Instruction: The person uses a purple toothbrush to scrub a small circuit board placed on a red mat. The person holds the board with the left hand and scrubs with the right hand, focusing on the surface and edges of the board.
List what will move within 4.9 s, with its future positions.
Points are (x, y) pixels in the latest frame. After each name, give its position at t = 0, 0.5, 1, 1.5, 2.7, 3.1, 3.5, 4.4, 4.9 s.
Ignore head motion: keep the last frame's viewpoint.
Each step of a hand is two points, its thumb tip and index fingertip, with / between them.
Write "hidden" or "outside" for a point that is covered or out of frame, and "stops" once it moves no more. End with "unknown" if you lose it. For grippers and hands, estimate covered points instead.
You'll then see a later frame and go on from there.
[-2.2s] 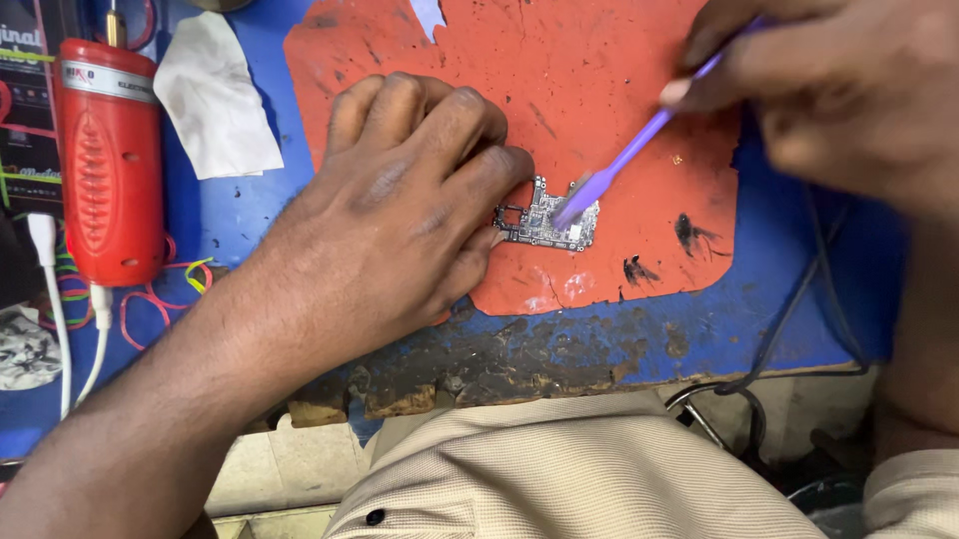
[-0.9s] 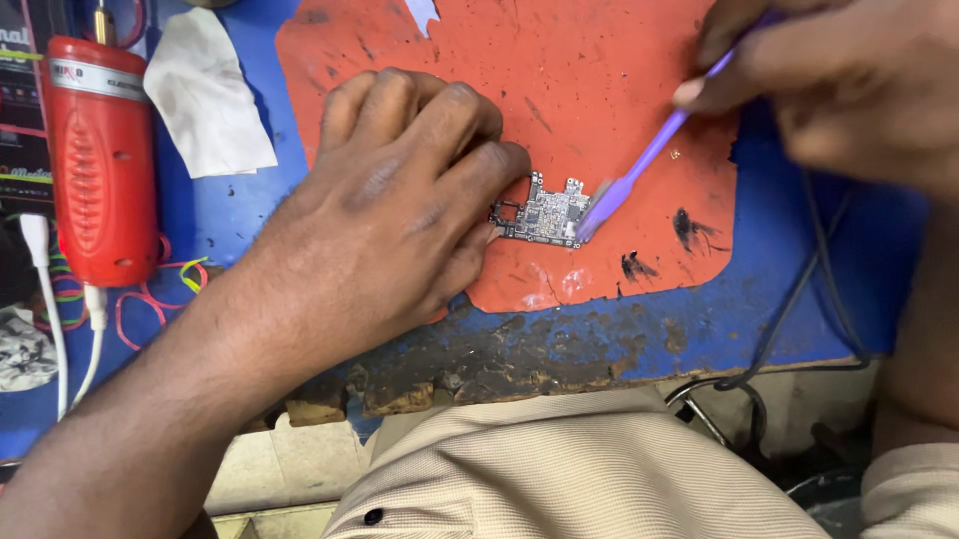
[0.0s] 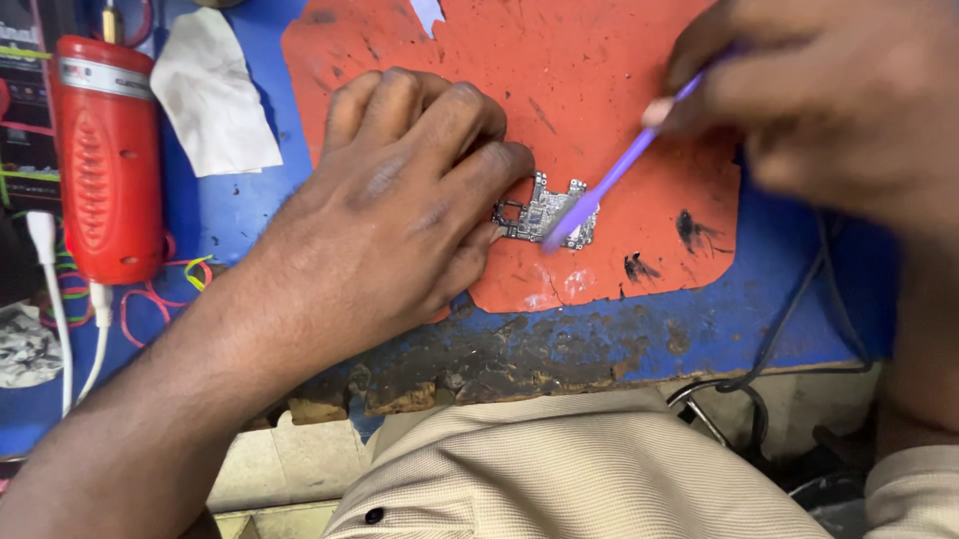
purple toothbrush: (644, 139) (610, 156) (630, 133) (606, 164) (658, 109) (618, 162) (621, 160) (610, 158) (662, 112)
right hand: (729, 102)/(661, 104) (724, 150)/(668, 132) (693, 114)/(638, 114) (720, 174)/(662, 144) (741, 104)/(657, 95) (730, 134)/(678, 132) (699, 138)/(649, 139) (716, 124)/(670, 126) (714, 91)/(661, 99)

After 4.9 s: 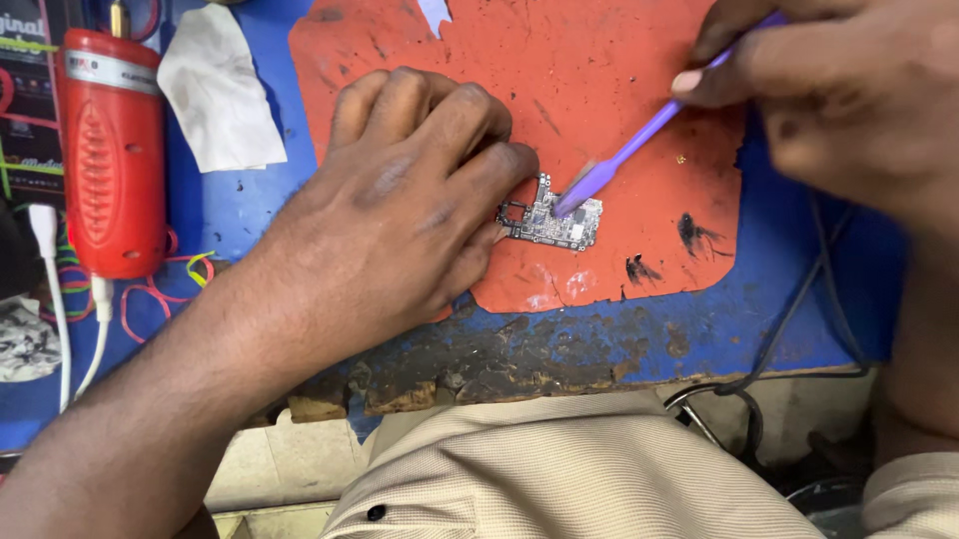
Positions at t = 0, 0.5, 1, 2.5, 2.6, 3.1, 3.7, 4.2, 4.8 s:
purple toothbrush: (664, 115) (641, 140) (645, 128) (693, 83) (648, 129) (687, 114) (644, 153) (647, 122) (672, 95)
left hand: (489, 235)/(526, 164) (497, 260)/(499, 182) (501, 256)/(500, 189) (474, 245)/(495, 206) (477, 245)/(494, 215) (473, 244)/(493, 211) (473, 243)/(496, 207) (474, 248)/(494, 213) (467, 256)/(490, 220)
right hand: (716, 95)/(663, 102) (745, 97)/(682, 99) (716, 112)/(671, 105) (743, 114)/(689, 106) (731, 118)/(681, 105) (762, 118)/(702, 102) (745, 152)/(692, 130) (721, 75)/(665, 79) (743, 74)/(679, 76)

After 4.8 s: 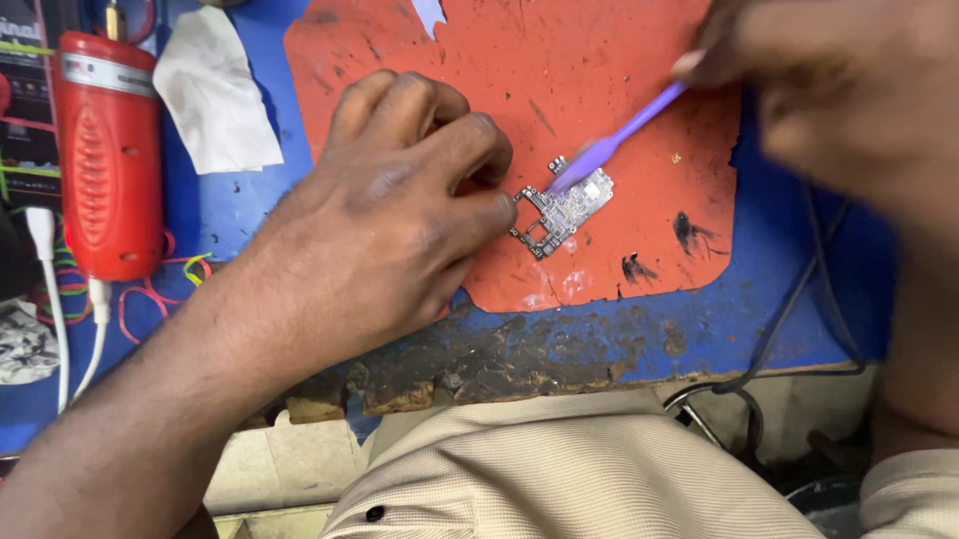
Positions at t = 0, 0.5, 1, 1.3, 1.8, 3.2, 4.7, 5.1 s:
purple toothbrush: (668, 94) (651, 115) (640, 137) (651, 129) (663, 130) (682, 118) (697, 96) (665, 101)
right hand: (739, 73)/(675, 75) (727, 77)/(674, 85) (735, 105)/(681, 106) (754, 101)/(674, 86) (751, 118)/(699, 105) (772, 109)/(703, 105) (747, 95)/(673, 74) (735, 93)/(676, 91)

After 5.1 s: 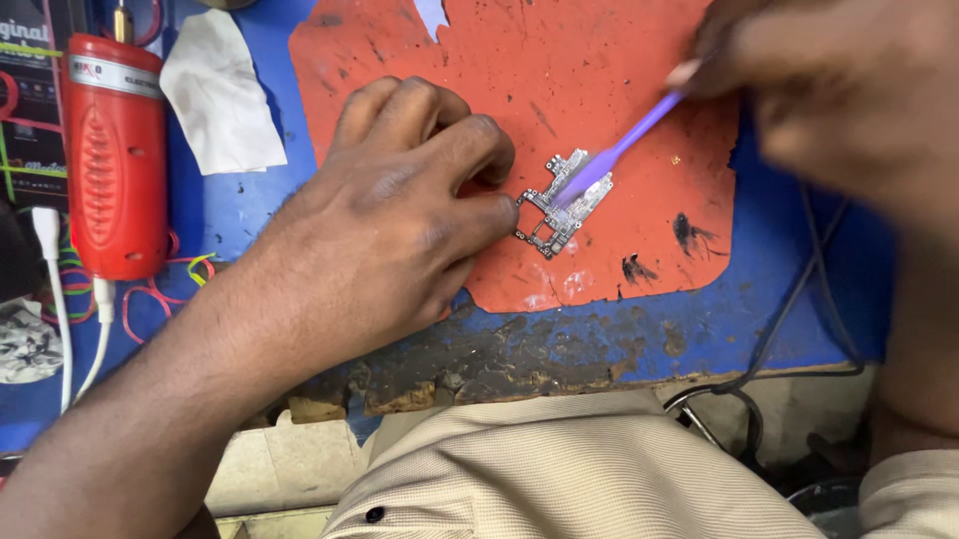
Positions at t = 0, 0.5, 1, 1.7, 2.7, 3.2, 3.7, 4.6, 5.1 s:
purple toothbrush: (667, 103) (677, 83) (626, 153) (648, 152) (642, 152) (683, 110) (639, 170) (680, 113) (663, 114)
right hand: (736, 95)/(679, 94) (720, 87)/(678, 91) (719, 110)/(669, 111) (738, 123)/(681, 118) (756, 115)/(700, 116) (759, 88)/(697, 88) (749, 120)/(686, 118) (750, 82)/(689, 86) (748, 81)/(692, 83)

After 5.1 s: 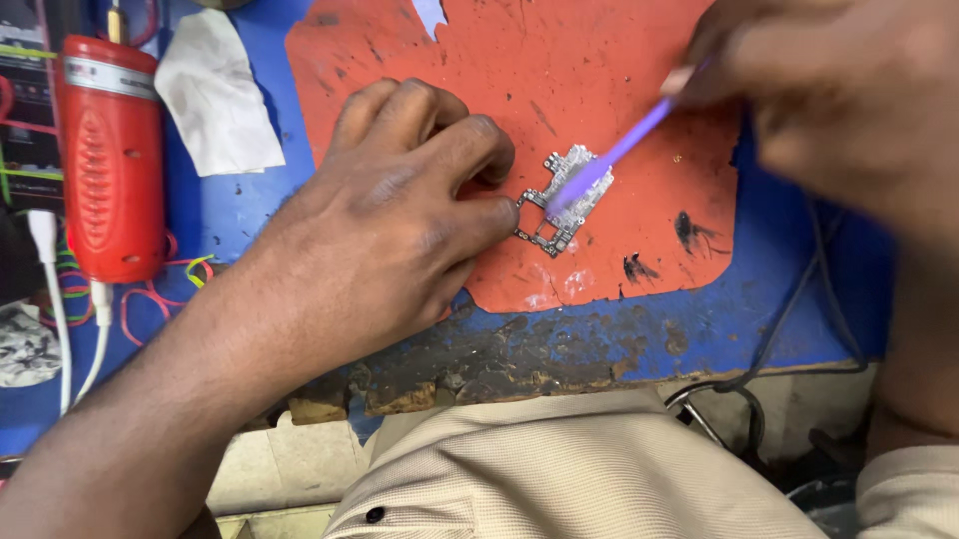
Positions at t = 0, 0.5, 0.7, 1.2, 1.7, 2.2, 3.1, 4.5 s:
purple toothbrush: (658, 114) (646, 106) (682, 69) (625, 142) (679, 75) (629, 136) (637, 125) (625, 178)
right hand: (742, 80)/(686, 83) (732, 76)/(681, 90) (734, 67)/(688, 81) (713, 92)/(676, 102) (724, 66)/(681, 83) (712, 88)/(670, 92) (715, 104)/(672, 103) (724, 146)/(670, 132)

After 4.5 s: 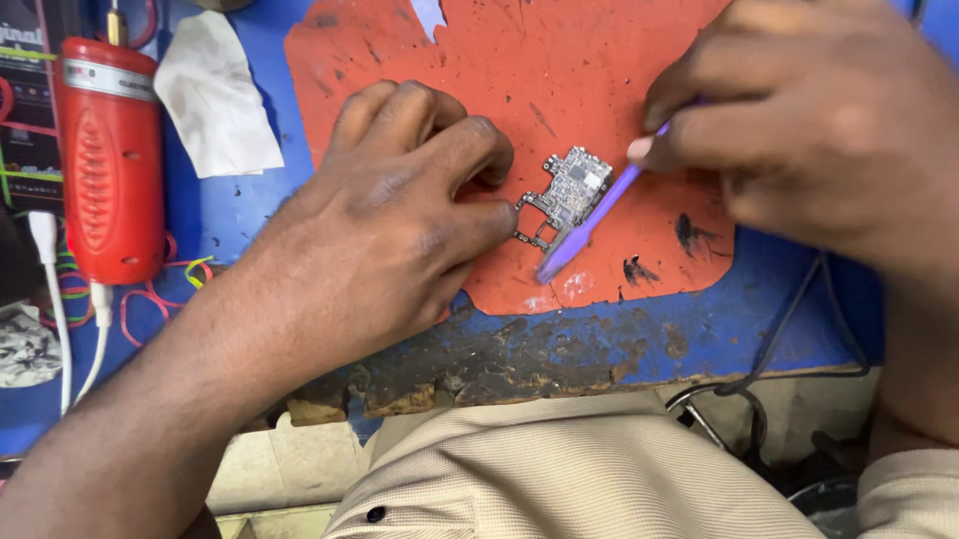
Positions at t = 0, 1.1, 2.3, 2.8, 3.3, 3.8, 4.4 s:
purple toothbrush: (628, 175) (677, 82) (633, 138) (665, 100) (632, 154) (678, 101) outside
left hand: (471, 260)/(491, 229) (475, 260)/(498, 227) (468, 261)/(493, 225) (500, 253)/(510, 189) (504, 245)/(529, 173) (501, 240)/(527, 175) (559, 264)/(498, 151)
right hand: (729, 143)/(675, 129) (707, 94)/(663, 96) (723, 102)/(690, 101) (722, 103)/(686, 101) (735, 121)/(680, 120) (737, 97)/(682, 98) (785, 43)/(751, 38)

